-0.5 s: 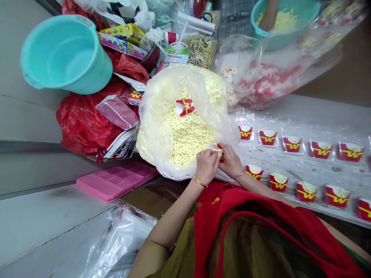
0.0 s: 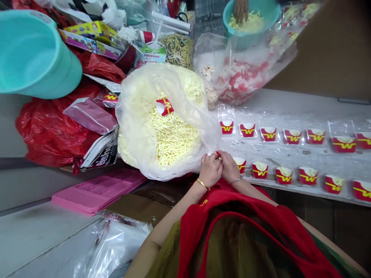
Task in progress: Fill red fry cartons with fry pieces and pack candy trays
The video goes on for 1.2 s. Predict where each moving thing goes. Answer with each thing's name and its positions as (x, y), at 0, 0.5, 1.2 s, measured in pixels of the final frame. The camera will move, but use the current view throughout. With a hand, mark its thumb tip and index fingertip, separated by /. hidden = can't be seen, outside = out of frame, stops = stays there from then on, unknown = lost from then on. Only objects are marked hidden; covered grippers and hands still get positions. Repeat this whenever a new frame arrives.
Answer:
red fry carton: (219, 158) (217, 170) (225, 163)
left hand: (222, 164)/(223, 165) (216, 173)/(217, 174) (222, 165)/(226, 165)
right hand: (220, 162)/(216, 153) (215, 179)/(220, 172) (224, 171)/(221, 174)

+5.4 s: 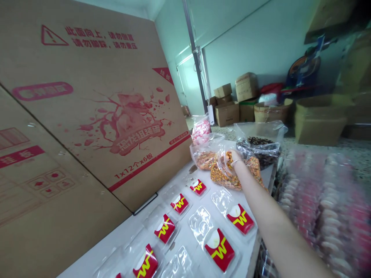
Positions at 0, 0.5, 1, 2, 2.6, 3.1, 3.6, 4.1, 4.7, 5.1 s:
handful of orange burger candies: (227, 161) (226, 181) (224, 229) hidden hidden hidden hidden hidden hidden hidden

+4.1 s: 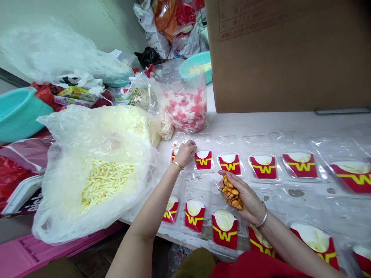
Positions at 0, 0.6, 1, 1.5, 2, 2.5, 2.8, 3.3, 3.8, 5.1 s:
handful of orange burger candies: (231, 193) (241, 196) (245, 194) (252, 191) (277, 192) (305, 197) (307, 198) (319, 202) (354, 212) outside
small burger candy: hidden hidden (219, 157) (219, 147) stops
small burger candy: hidden hidden hidden hidden (267, 171) (250, 146) stops
small burger candy: hidden hidden hidden hidden hidden hidden hidden (318, 178) (287, 140) hidden
left hand: (195, 149)/(198, 151) (208, 159)/(210, 156) (224, 159)/(223, 158) (221, 154)/(224, 154) (274, 176)/(272, 176) (252, 147)/(256, 149) (251, 150)/(257, 151) (319, 176)/(315, 175) (292, 144)/(288, 146) (349, 155)/(350, 156)
right hand: (228, 176)/(222, 173) (238, 178)/(234, 178) (242, 176)/(241, 179) (253, 174)/(250, 177) (278, 173)/(274, 175) (306, 181)/(301, 181) (315, 178)/(301, 182) (332, 178)/(310, 183) (359, 189)/(338, 184) outside

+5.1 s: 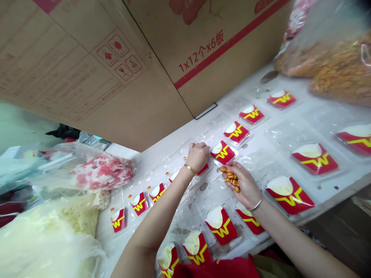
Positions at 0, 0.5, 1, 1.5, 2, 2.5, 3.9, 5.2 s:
handful of orange burger candies: (231, 178) (244, 168) (255, 165) (259, 165) (273, 156) (279, 151) (334, 140) (369, 167)
small burger candy: hidden (219, 140) (220, 126) (225, 129) stops
small burger candy: hidden hidden hidden (251, 151) (235, 109) (234, 108) hidden hidden
left hand: (207, 152)/(211, 151) (221, 141)/(223, 140) (218, 130)/(227, 120) (257, 151)/(255, 152) (237, 107)/(236, 108) (235, 110)/(236, 113) (311, 107)/(314, 103) outside/(368, 149)
right hand: (228, 167)/(231, 166) (242, 155)/(242, 155) (256, 146)/(243, 147) (258, 146)/(247, 144) (278, 137)/(265, 141) (280, 133)/(273, 138) (345, 124)/(328, 120) outside/(355, 152)

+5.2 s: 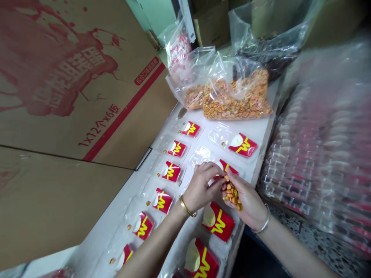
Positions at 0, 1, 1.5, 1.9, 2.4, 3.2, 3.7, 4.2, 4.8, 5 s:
handful of orange burger candies: (231, 195) (225, 229) outside outside outside outside outside outside outside outside
small burger candy: (226, 178) (213, 179) (208, 179) stops
small burger candy: hidden hidden (203, 255) (192, 222) (196, 224) (203, 228) stops
small burger candy: hidden hidden hidden hidden hidden outside (182, 260) (190, 265) stops
left hand: (226, 181)/(227, 177) (206, 190)/(208, 180) (203, 276)/(202, 267) (189, 232)/(189, 231) (201, 274)/(203, 254) outside outside outside outside outside
right hand: (231, 170)/(225, 181) (223, 205)/(220, 205) (199, 244)/(200, 248) (210, 249)/(208, 253) (206, 265)/(205, 259) outside outside outside outside outside

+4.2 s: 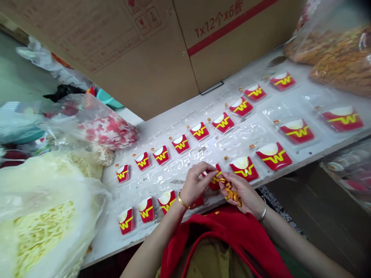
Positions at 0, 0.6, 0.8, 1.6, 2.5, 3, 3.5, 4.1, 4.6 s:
handful of orange burger candies: (231, 192) (224, 193) (220, 194) (199, 209) (181, 216) (178, 212) (169, 223) (157, 237) (148, 251)
small burger candy: (218, 175) (199, 165) (199, 166) (202, 169) stops
small burger candy: hidden hidden hidden hidden hidden hidden (120, 219) (124, 210) (111, 223)
left hand: (215, 172)/(215, 173) (199, 172)/(202, 173) (203, 178)/(206, 174) (178, 188)/(180, 188) (153, 204)/(157, 198) (153, 209)/(158, 196) (126, 220)/(131, 213) (131, 213)/(136, 203) (138, 243)/(144, 236)
right hand: (225, 173)/(222, 178) (214, 180)/(215, 177) (210, 181)/(214, 179) (187, 194)/(189, 192) (172, 208)/(172, 199) (172, 206)/(171, 196) (158, 214)/(160, 210) (144, 218)/(145, 223) (134, 231)/(137, 241)

